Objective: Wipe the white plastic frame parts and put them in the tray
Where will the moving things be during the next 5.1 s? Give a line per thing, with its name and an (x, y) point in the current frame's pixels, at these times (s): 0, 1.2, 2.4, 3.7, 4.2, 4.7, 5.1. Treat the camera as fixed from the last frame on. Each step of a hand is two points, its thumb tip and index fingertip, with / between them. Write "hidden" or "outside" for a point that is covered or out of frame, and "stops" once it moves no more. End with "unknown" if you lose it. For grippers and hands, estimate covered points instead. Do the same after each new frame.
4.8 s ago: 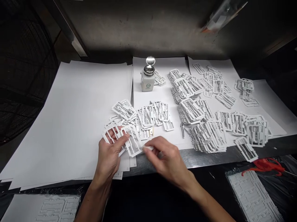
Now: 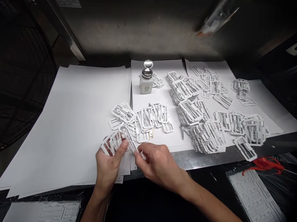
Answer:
stack of white plastic frames: (112, 143) (127, 156) (126, 157) (126, 157) (125, 155) (116, 154) (114, 152)
small white wipe: (142, 155) (139, 139) (148, 134) (150, 135) (145, 131) (147, 69) (145, 69)
white plastic frame: (130, 140) (130, 156) (128, 156) (127, 155) (127, 153) (117, 153) (115, 151)
left hand: (126, 142)/(123, 136) (127, 144)/(137, 149) (127, 144)/(137, 146) (127, 143)/(136, 145) (126, 143)/(134, 145) (120, 141)/(127, 144) (115, 139)/(123, 142)
right hand: (136, 155)/(139, 162) (141, 138)/(139, 140) (148, 137)/(147, 135) (149, 136)/(147, 139) (145, 130)/(143, 129) (151, 68)/(148, 73) (150, 68)/(148, 73)

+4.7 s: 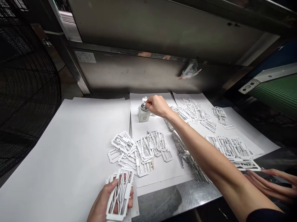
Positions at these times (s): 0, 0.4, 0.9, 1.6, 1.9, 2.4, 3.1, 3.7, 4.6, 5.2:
stack of white plastic frames: (119, 194) (117, 192) (118, 191) (126, 188) (127, 189) (126, 192) (127, 192) (126, 195) (129, 201) (127, 201)
small white wipe: (146, 104) (145, 104) (144, 106) (141, 165) (142, 167) (146, 163) (135, 167) (147, 163) hidden hidden
white plastic frame: (120, 194) (118, 191) (119, 190) (128, 187) (129, 188) (127, 189) (129, 191) (127, 193) (130, 201) (129, 201)
left hand: (123, 178)/(130, 180) (118, 175)/(126, 178) (117, 175)/(128, 175) (126, 174)/(135, 175) (128, 174)/(136, 177) (125, 176)/(134, 175) (128, 178)/(136, 181) (126, 179)/(136, 179) (132, 184)/(138, 198) (131, 183)/(138, 194)
right hand: (149, 104)/(147, 107) (148, 104)/(147, 107) (148, 104)/(148, 106) (139, 164)/(136, 167) (139, 166)/(136, 170) (146, 164)/(143, 167) (139, 168)/(136, 171) (147, 165)/(143, 165) (144, 173)/(147, 179) (147, 171)/(150, 176)

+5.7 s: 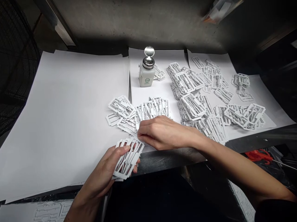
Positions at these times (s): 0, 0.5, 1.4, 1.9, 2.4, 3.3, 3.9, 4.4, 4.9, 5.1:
stack of white plastic frames: (127, 158) (126, 158) (128, 159) (126, 156) (126, 154) (126, 151) (125, 147) (123, 142) (123, 143) (124, 145)
small white wipe: hidden hidden hidden (145, 134) (146, 126) (141, 135) (131, 156) (120, 155) (131, 152) (125, 148)
white plastic frame: (129, 158) (128, 157) (130, 158) (128, 154) (127, 152) (127, 149) (127, 145) (126, 138) (125, 140) (126, 142)
left hand: (131, 145)/(137, 154) (130, 144)/(135, 153) (131, 144)/(137, 152) (126, 140)/(136, 146) (125, 139)/(136, 142) (124, 138)/(134, 139) (122, 135)/(132, 133) (121, 135)/(130, 131) stops
right hand: (142, 137)/(148, 141) (141, 139)/(147, 141) (143, 138)/(149, 142) (148, 136)/(151, 140) (146, 129)/(143, 126) (141, 136)/(139, 136) (131, 158)/(126, 156) (124, 161)/(121, 161) (133, 157)/(127, 155) (129, 146)/(124, 146)

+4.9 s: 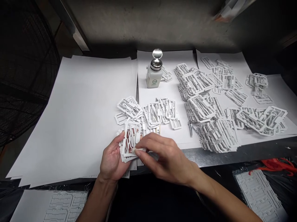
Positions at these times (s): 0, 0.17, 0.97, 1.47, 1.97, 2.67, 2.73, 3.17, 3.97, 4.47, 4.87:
stack of white plastic frames: (129, 141) (131, 143) (135, 147) (133, 149) (133, 150) (117, 144) (110, 134) (105, 105) (118, 135) (112, 135) (113, 135)
small white wipe: (138, 150) (132, 145) (135, 118) (136, 130) (133, 137) (138, 109) (140, 109) (145, 115) (143, 125) (153, 146) (150, 145)
white plastic frame: (131, 139) (133, 140) (137, 145) (134, 146) (134, 148) hidden hidden hidden hidden hidden hidden
white plastic frame: hidden hidden (129, 108) (129, 108) (129, 108) (129, 108) (129, 108) (127, 107) (143, 143) (137, 135) (138, 135)
left hand: (125, 132)/(135, 127) (126, 134)/(135, 129) (131, 136)/(143, 134) (128, 134)/(140, 131) (128, 134)/(140, 131) (126, 133)/(129, 127) (122, 126)/(122, 120) (119, 106)/(114, 102) (134, 133)/(126, 122) (128, 129)/(120, 120) (128, 130)/(119, 121)
right hand: (139, 154)/(134, 152) (136, 144)/(131, 143) (137, 118)/(135, 119) (137, 131)/(134, 131) (133, 142)/(131, 143) (141, 107)/(139, 108) (144, 106)/(142, 107) (148, 113)/(147, 114) (146, 125)/(143, 126) (156, 146)/(154, 148) (150, 146)/(147, 148)

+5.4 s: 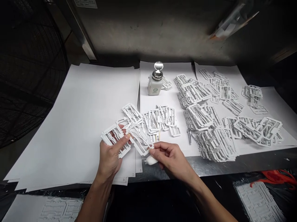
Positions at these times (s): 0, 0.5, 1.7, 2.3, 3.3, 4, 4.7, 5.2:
stack of white plastic frames: (116, 140) (125, 144) (126, 147) (123, 146) (123, 144) (131, 145) (120, 146) (102, 145)
small white wipe: (151, 160) (141, 162) (148, 158) (150, 156) (147, 159) (142, 157) (137, 154) (139, 110)
white plastic frame: (140, 141) (134, 144) (135, 142) (132, 141) (140, 139) (132, 143) (122, 144) (104, 143)
left hand: (129, 135)/(123, 126) (132, 134)/(136, 130) (129, 135)/(136, 131) (124, 135)/(130, 130) (128, 135)/(131, 129) (120, 130)/(137, 130) (120, 135)/(127, 132) (104, 134)/(108, 131)
right hand: (150, 150)/(150, 155) (144, 163)/(140, 162) (149, 159)/(145, 160) (152, 156)/(150, 160) (149, 153)/(150, 161) (145, 160)/(144, 163) (139, 157)/(141, 159) (137, 112)/(139, 112)

